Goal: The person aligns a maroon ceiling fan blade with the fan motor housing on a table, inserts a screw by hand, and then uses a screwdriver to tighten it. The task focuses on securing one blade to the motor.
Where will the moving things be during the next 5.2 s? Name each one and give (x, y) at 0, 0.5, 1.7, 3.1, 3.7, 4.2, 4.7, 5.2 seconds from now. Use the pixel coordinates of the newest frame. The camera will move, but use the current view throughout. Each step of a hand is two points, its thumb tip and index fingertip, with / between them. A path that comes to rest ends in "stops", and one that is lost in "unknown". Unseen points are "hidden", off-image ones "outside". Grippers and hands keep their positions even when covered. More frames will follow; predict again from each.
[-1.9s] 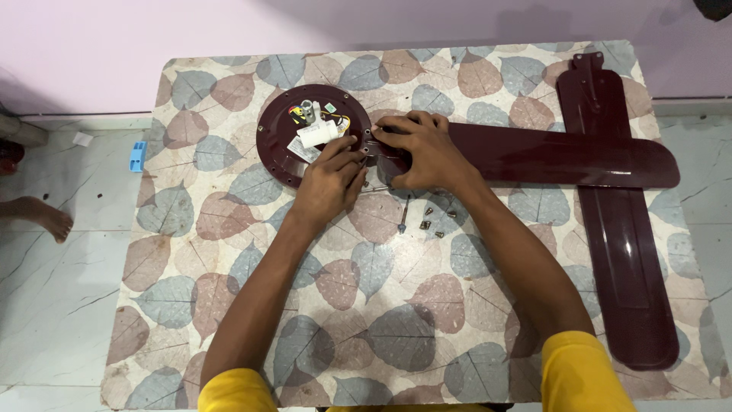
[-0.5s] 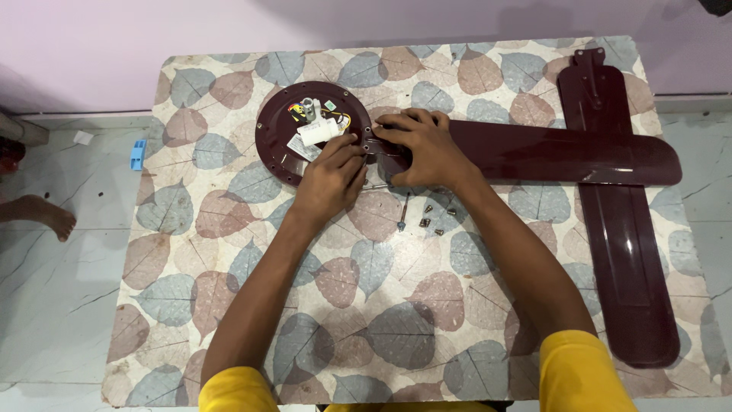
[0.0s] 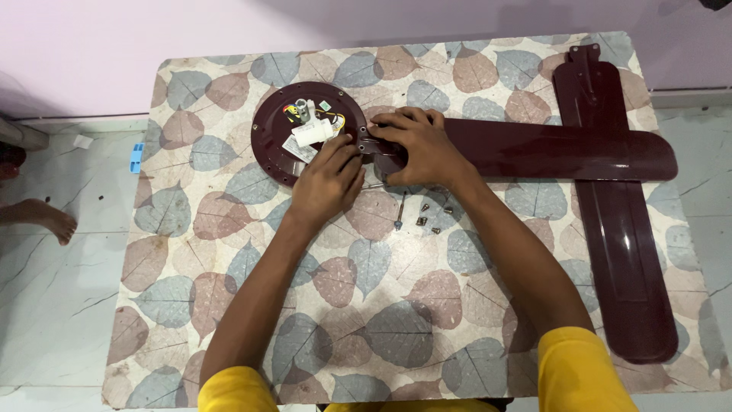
left hand: (363, 169)/(360, 158) (365, 170)/(361, 151) (363, 171)/(368, 149) (390, 175)/(384, 153) stops
right hand: (393, 186)/(372, 133) (392, 184)/(371, 133) (392, 186)/(372, 131) (400, 160)/(377, 115) (399, 154)/(375, 125) (400, 155)/(375, 126) (398, 154)/(376, 124) (419, 172)/(417, 167)

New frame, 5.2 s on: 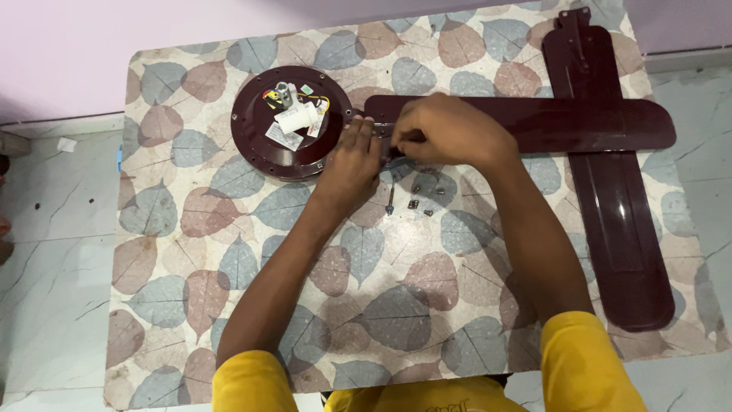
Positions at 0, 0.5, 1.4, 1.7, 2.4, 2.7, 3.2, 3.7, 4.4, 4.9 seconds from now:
small metal screw: (415, 189) (407, 172) (393, 139) (366, 107) (352, 104) (350, 108) (349, 111) stops
right hand: (407, 152)/(404, 146) (429, 194)/(425, 187) (402, 143)/(403, 134) (370, 105)/(367, 94) (357, 103)/(347, 94) (355, 107)/(347, 100) (353, 114)/(344, 106) stops

